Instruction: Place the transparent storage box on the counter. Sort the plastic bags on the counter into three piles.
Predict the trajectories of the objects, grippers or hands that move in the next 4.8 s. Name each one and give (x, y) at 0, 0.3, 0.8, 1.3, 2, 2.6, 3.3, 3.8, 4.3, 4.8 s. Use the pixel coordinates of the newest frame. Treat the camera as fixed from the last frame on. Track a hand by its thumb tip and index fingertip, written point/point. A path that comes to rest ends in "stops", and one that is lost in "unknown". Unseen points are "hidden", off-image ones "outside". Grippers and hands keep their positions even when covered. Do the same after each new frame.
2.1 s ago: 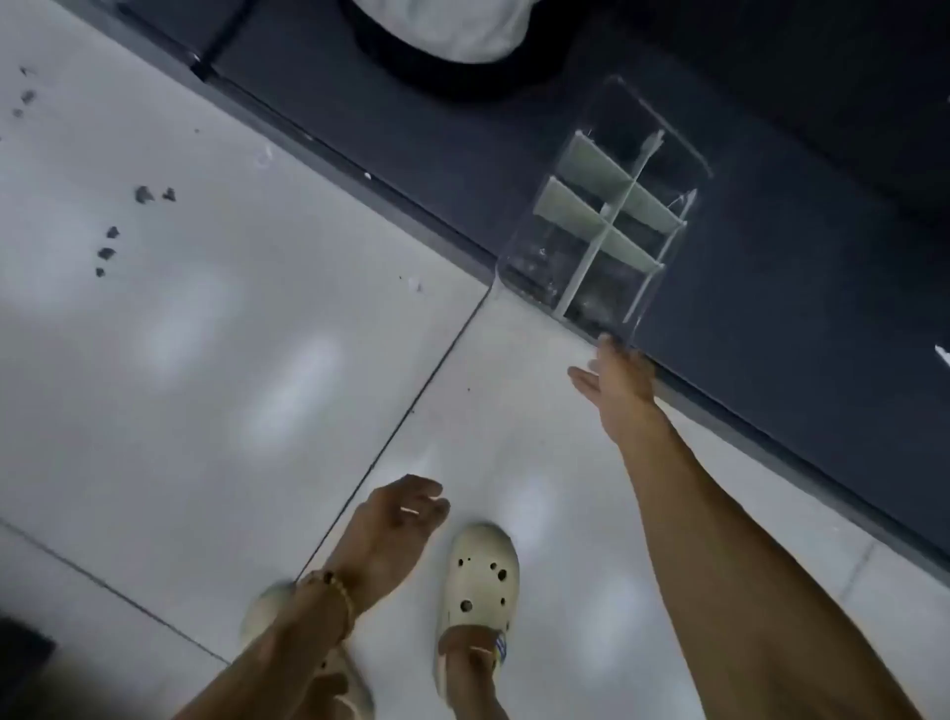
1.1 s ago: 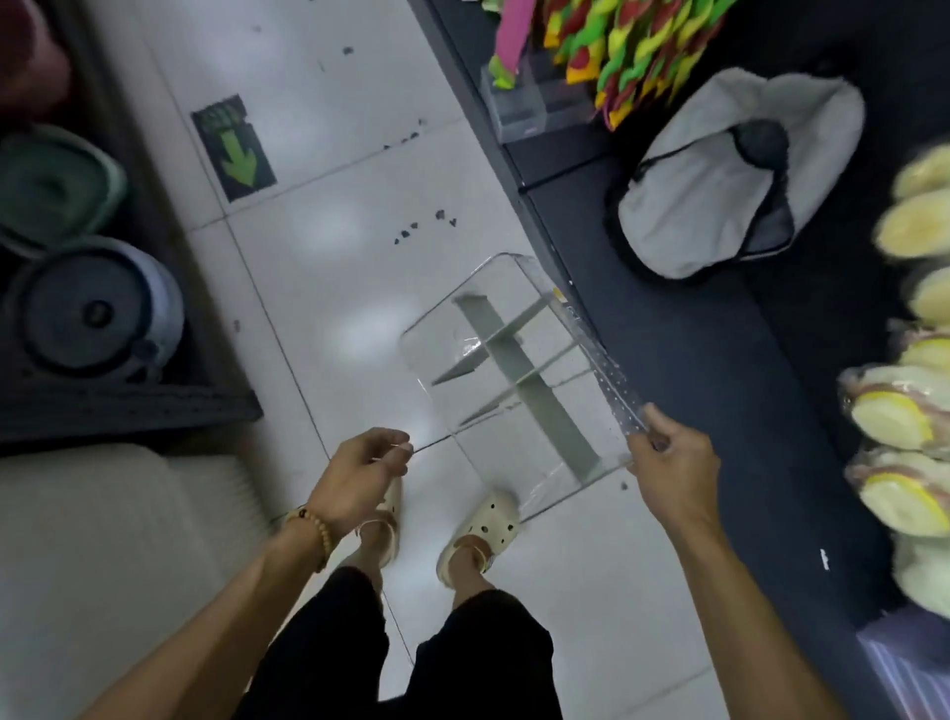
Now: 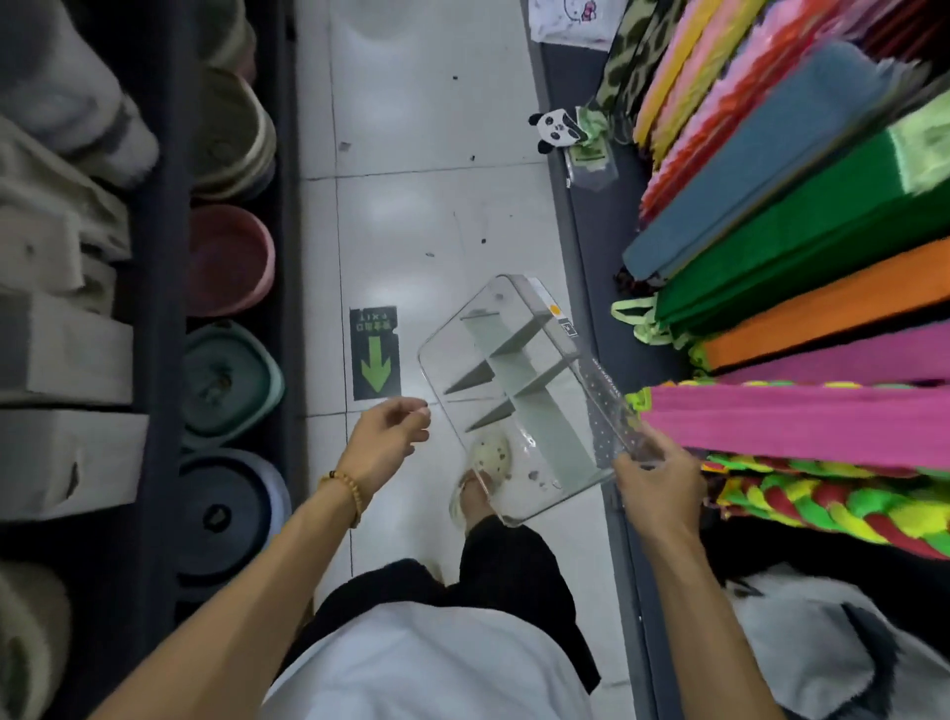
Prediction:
transparent storage box with dividers: (522, 395) (448, 229) (465, 62) outside outside outside outside outside stops
left hand: (425, 409)/(430, 407) (369, 265)/(375, 265) outside outside outside outside outside outside outside outside
right hand: (618, 454)/(631, 419) (534, 196)/(543, 174) outside outside outside outside outside outside outside outside/(551, 0)

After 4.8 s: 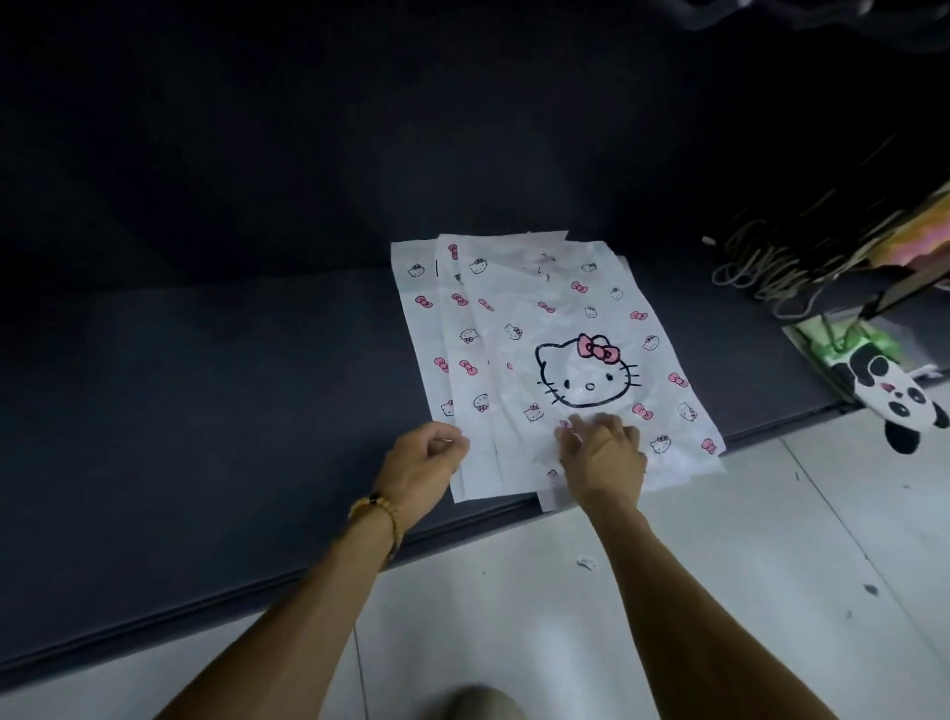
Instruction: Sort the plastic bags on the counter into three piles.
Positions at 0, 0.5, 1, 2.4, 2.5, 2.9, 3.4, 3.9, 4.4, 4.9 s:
white Hello Kitty plastic bag: (579, 361) (371, 426) (355, 433) (47, 469) (44, 471) (10, 480) hidden hidden hidden hidden
large white Hello Kitty plastic bag: hidden (572, 366) (549, 367) (76, 481) (95, 482) (71, 491) (59, 498) (86, 490) stops
pink polka-dot plastic bag: hidden hidden hidden (535, 370) (535, 370) (535, 370) (535, 370) (540, 378) (456, 403) (425, 424)
left hand: (463, 437)/(467, 437) (284, 465)/(264, 440) (243, 464)/(235, 455) outside outside (49, 568)/(33, 502) (244, 526)/(221, 452) (316, 470)/(287, 448) (389, 467)/(387, 453) (364, 517)/(362, 496)
right hand: (566, 424)/(573, 426) (327, 468)/(340, 457) (521, 428)/(529, 426) (129, 408)/(188, 358) (233, 409)/(317, 388) (205, 456)/(195, 452) (373, 446)/(390, 447) (500, 447)/(497, 442) (470, 423)/(511, 378) (490, 427)/(474, 426)

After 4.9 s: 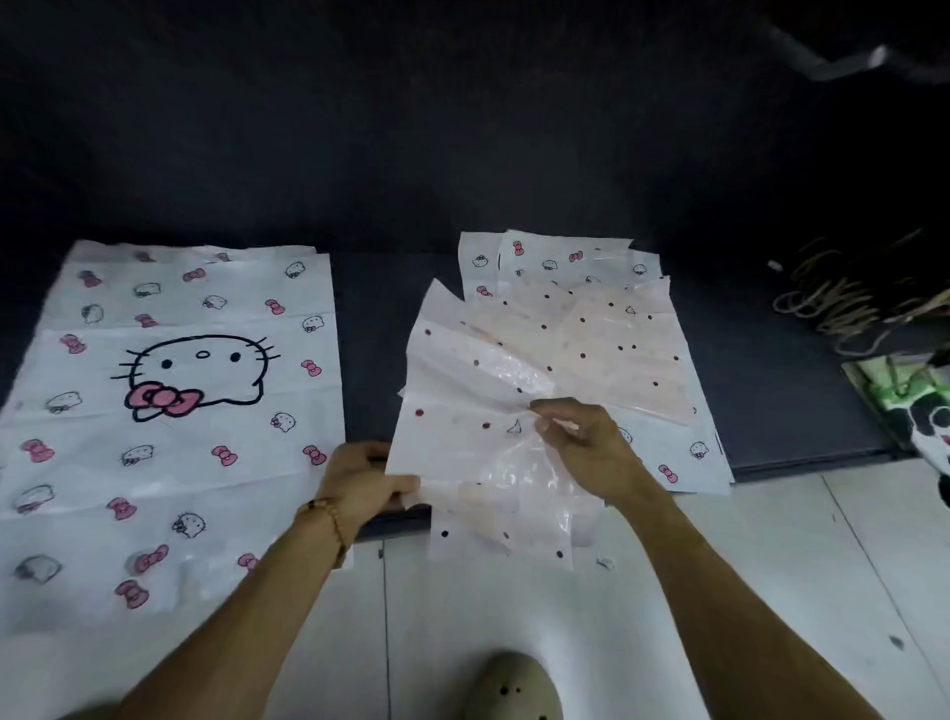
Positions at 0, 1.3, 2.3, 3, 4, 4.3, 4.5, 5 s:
pink polka-dot plastic bag: (478, 408) (409, 503) hidden hidden hidden hidden hidden hidden
pink polka-dot plastic bag: (557, 349) (507, 407) (343, 462) (381, 466) hidden hidden hidden hidden
pink polka-dot plastic bag: hidden hidden (507, 420) (523, 430) (388, 453) (394, 454) (398, 454) (422, 464)
pink polka-dot plastic bag: hidden hidden hidden hidden (525, 400) (538, 409) (542, 412) (473, 372)
left hand: (412, 485)/(412, 466) (365, 476)/(368, 462) (214, 368)/(291, 385) (323, 432)/(321, 408) (334, 429)/(332, 410) (336, 431)/(336, 412) (340, 429)/(344, 411) (365, 415)/(381, 408)
right hand: (539, 421)/(523, 417) (532, 406)/(568, 419) (422, 433)/(428, 446) (580, 418)/(584, 417) (505, 405)/(545, 400) (548, 427)/(579, 430) (586, 411)/(586, 402) (540, 386)/(536, 403)

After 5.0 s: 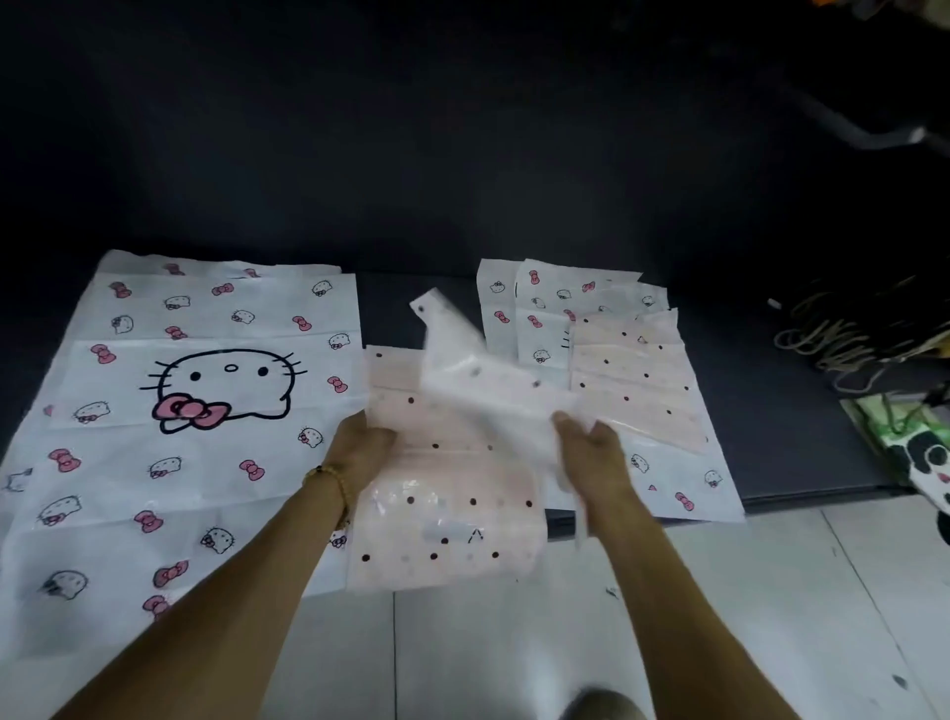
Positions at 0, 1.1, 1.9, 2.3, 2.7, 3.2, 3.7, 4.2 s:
pink polka-dot plastic bag: (497, 393) (482, 474) (493, 563) (475, 551) hidden hidden hidden hidden
pink polka-dot plastic bag: (635, 382) (627, 389) (480, 448) (469, 443) (479, 452) (475, 455) (482, 468) (483, 475)
pink polka-dot plastic bag: hidden (619, 369) (619, 369) (619, 369) (619, 369) (619, 369) (619, 369) (537, 369)
left hand: (388, 432)/(404, 426) (431, 405)/(429, 401) (415, 412)/(421, 434) (406, 407)/(408, 436) (433, 415)/(426, 419) (407, 419)/(418, 423) (412, 413)/(419, 419) (413, 405)/(425, 416)
right hand: (562, 409)/(558, 426) (614, 393)/(610, 411) (549, 448)/(566, 433) (539, 469)/(540, 465) (548, 469)/(547, 486) (558, 496)/(560, 492) (593, 411)/(619, 394) (557, 413)/(543, 404)

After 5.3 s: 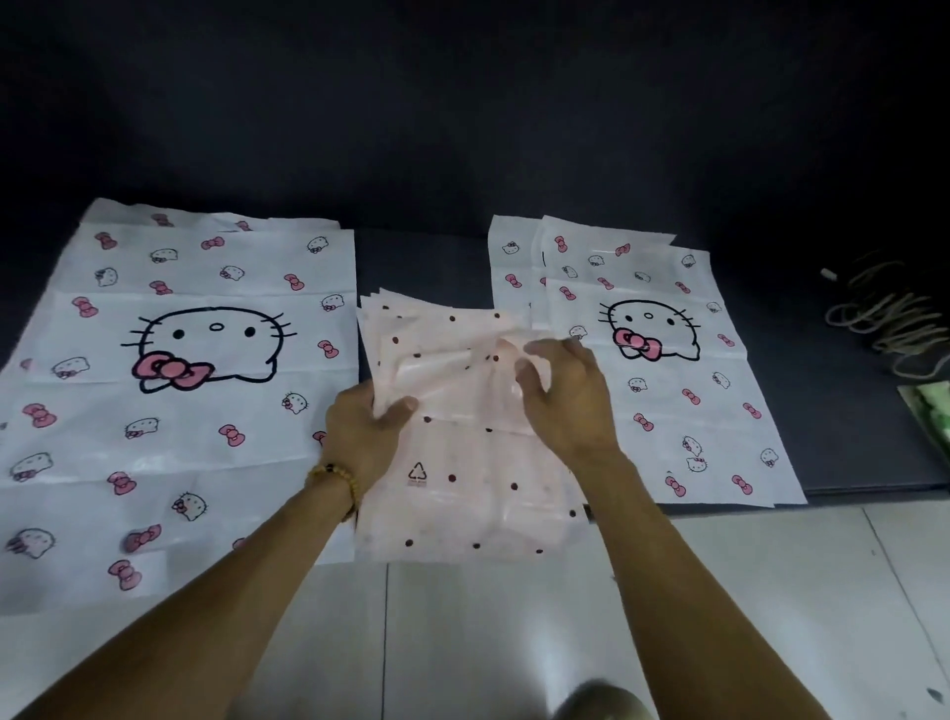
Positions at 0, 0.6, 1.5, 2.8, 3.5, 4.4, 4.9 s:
white Hello Kitty plastic bag: (661, 356) (661, 356) (661, 356) (744, 363) (577, 402) (501, 379) (490, 335)
white Hello Kitty plastic bag: hidden hidden hidden hidden (755, 371) (602, 400) (538, 479)
pink polka-dot plastic bag: (468, 438) (452, 462) (440, 435) (464, 382) stops
left hand: (410, 393)/(411, 387) (392, 394)/(394, 380) (381, 389)/(381, 369) (597, 429)/(601, 434) (482, 394)/(491, 369) (484, 369)/(496, 376) (457, 450)/(444, 414)
right hand: (523, 361)/(528, 351) (490, 405)/(483, 380) (583, 350)/(577, 326) (687, 440)/(700, 424) (669, 407)/(684, 395) (588, 411)/(589, 440) (639, 444)/(686, 451)

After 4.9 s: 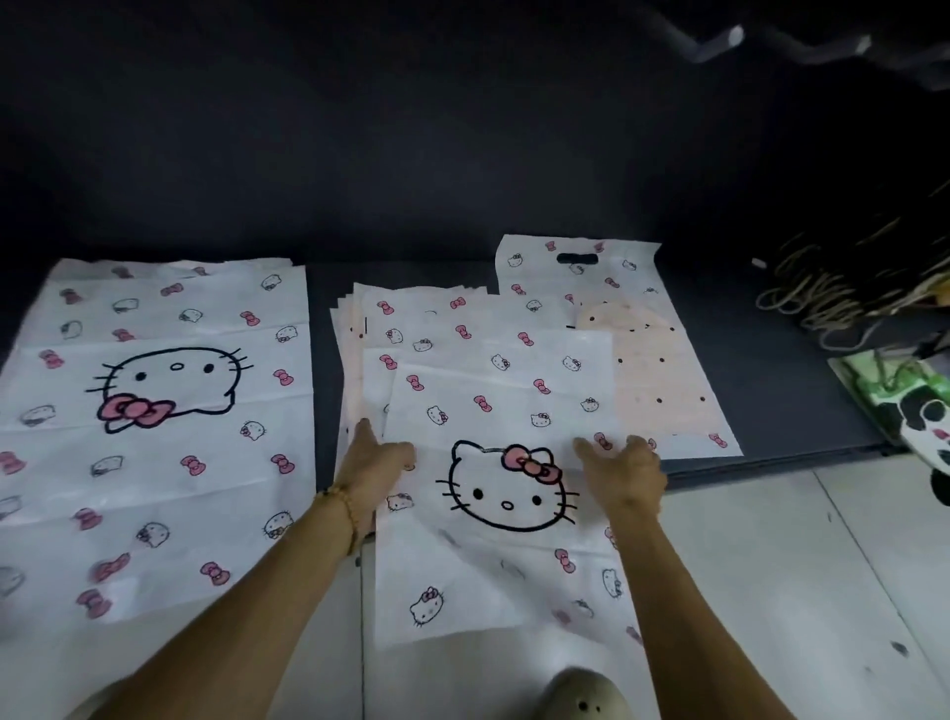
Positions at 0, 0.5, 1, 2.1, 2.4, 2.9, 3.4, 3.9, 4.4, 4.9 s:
white Hello Kitty plastic bag: (430, 349) (461, 266) hidden hidden hidden hidden hidden hidden hidden hidden
white Hello Kitty plastic bag: (502, 482) (471, 436) (245, 448) (187, 432) stops
small pink polka-dot plastic bag: (653, 371) (653, 371) (653, 371) (653, 371) (653, 371) (602, 367) (529, 433) (513, 471) (485, 472) hidden
small pink polka-dot plastic bag: hidden hidden hidden hidden hidden hidden (635, 365) (531, 367) (517, 434) (511, 443)
small pink polka-dot plastic bag: hidden hidden hidden hidden hidden hidden hidden (649, 359) (638, 363) (594, 374)
left hand: (410, 459)/(398, 427) (391, 412)/(404, 346) (56, 459)/(35, 427) (280, 388)/(289, 385) (511, 396)/(514, 390) (565, 362)/(555, 385) (528, 397)/(531, 357) (509, 382)/(518, 368) (490, 427)/(495, 391) (504, 370)/(510, 378)
right hand: (580, 437)/(628, 440) (558, 455)/(563, 468) (269, 423)/(272, 410) (433, 382)/(448, 371) (616, 403)/(636, 392) (626, 401)/(612, 384) (624, 412)/(638, 393) (565, 414)/(549, 408) (610, 411)/(642, 385) (566, 423)/(554, 407)

